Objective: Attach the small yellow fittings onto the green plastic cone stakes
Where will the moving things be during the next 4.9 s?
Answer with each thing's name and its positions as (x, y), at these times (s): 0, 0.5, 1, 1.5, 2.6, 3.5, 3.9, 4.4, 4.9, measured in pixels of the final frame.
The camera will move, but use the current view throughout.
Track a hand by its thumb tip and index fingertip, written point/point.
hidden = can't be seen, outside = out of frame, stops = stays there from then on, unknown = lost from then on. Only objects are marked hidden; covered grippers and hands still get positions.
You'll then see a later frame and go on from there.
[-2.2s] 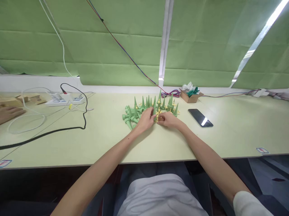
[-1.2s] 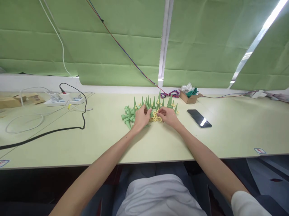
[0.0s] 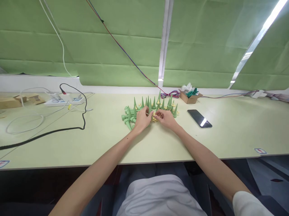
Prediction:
green plastic cone stake: (150, 109) (150, 110) (151, 110) (151, 110) (152, 112) (157, 111) (158, 115) (156, 111) (157, 110)
small yellow fitting: (154, 115) (154, 115) (154, 115) (155, 114) (155, 113) (160, 110) hidden hidden hidden
left hand: (153, 111)/(149, 114) (153, 112)/(151, 113) (153, 112)/(152, 114) (154, 109)/(150, 115) (151, 105)/(153, 112) (157, 108)/(155, 117) (158, 112)/(156, 116) (157, 115)/(155, 115) (155, 107)/(154, 115)
right hand: (154, 116)/(156, 117) (155, 116)/(156, 118) (155, 115)/(156, 119) (155, 114)/(158, 120) (155, 112)/(160, 118) (160, 107)/(162, 114) (160, 107)/(163, 114) (160, 108)/(164, 115) (160, 107)/(162, 113)

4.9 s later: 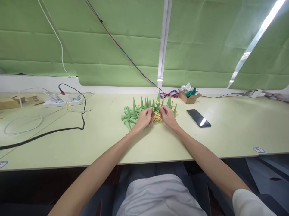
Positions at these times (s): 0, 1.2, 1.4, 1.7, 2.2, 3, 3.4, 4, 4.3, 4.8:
left hand: (154, 107)/(154, 115) (156, 113)/(156, 112) (155, 112)/(156, 109) (154, 108)/(153, 117) (157, 108)/(156, 120) (157, 113)/(154, 117) (156, 113)/(155, 110) (154, 105)/(156, 119) (155, 106)/(157, 119) (158, 110)/(157, 118)

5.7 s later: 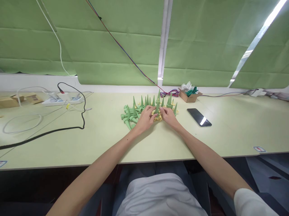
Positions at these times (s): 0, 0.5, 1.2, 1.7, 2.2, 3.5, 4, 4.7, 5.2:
left hand: (157, 114)/(158, 109) (156, 106)/(155, 120) (160, 110)/(157, 119) (160, 113)/(156, 117) (158, 113)/(155, 117) (157, 106)/(157, 119) (160, 112)/(156, 119) (159, 115)/(157, 116) (155, 112)/(155, 110)

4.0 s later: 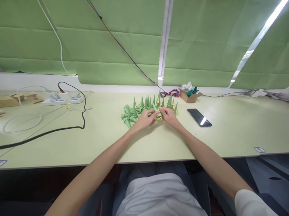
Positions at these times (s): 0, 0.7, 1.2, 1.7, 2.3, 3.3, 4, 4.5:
left hand: (161, 112)/(156, 119) (159, 115)/(157, 116) (156, 112)/(156, 110) (157, 106)/(157, 117) (159, 108)/(160, 118) (159, 115)/(155, 117) (157, 108)/(155, 114) (157, 106)/(158, 117)

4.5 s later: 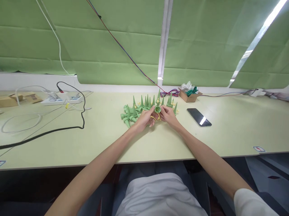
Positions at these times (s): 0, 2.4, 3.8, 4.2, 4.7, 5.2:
left hand: (157, 106)/(158, 116) (156, 107)/(154, 116) (160, 114)/(155, 118) (158, 114)/(157, 117) (156, 111)/(155, 108) (156, 104)/(154, 112)

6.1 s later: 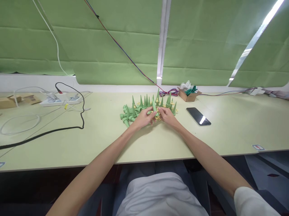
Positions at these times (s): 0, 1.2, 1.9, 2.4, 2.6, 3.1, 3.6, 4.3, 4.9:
left hand: (160, 113)/(159, 112) (153, 105)/(154, 116) (155, 106)/(155, 114) (159, 110)/(155, 115) (161, 112)/(154, 115) (159, 114)/(154, 115) (156, 109)/(155, 110) (155, 111)/(153, 118) (156, 111)/(153, 118)
right hand: (158, 107)/(161, 115) (158, 106)/(162, 113) (156, 109)/(158, 115) (158, 107)/(161, 114) (158, 107)/(161, 114) (158, 106)/(161, 113) (156, 106)/(159, 113) (154, 110)/(159, 115) (152, 112)/(159, 116)

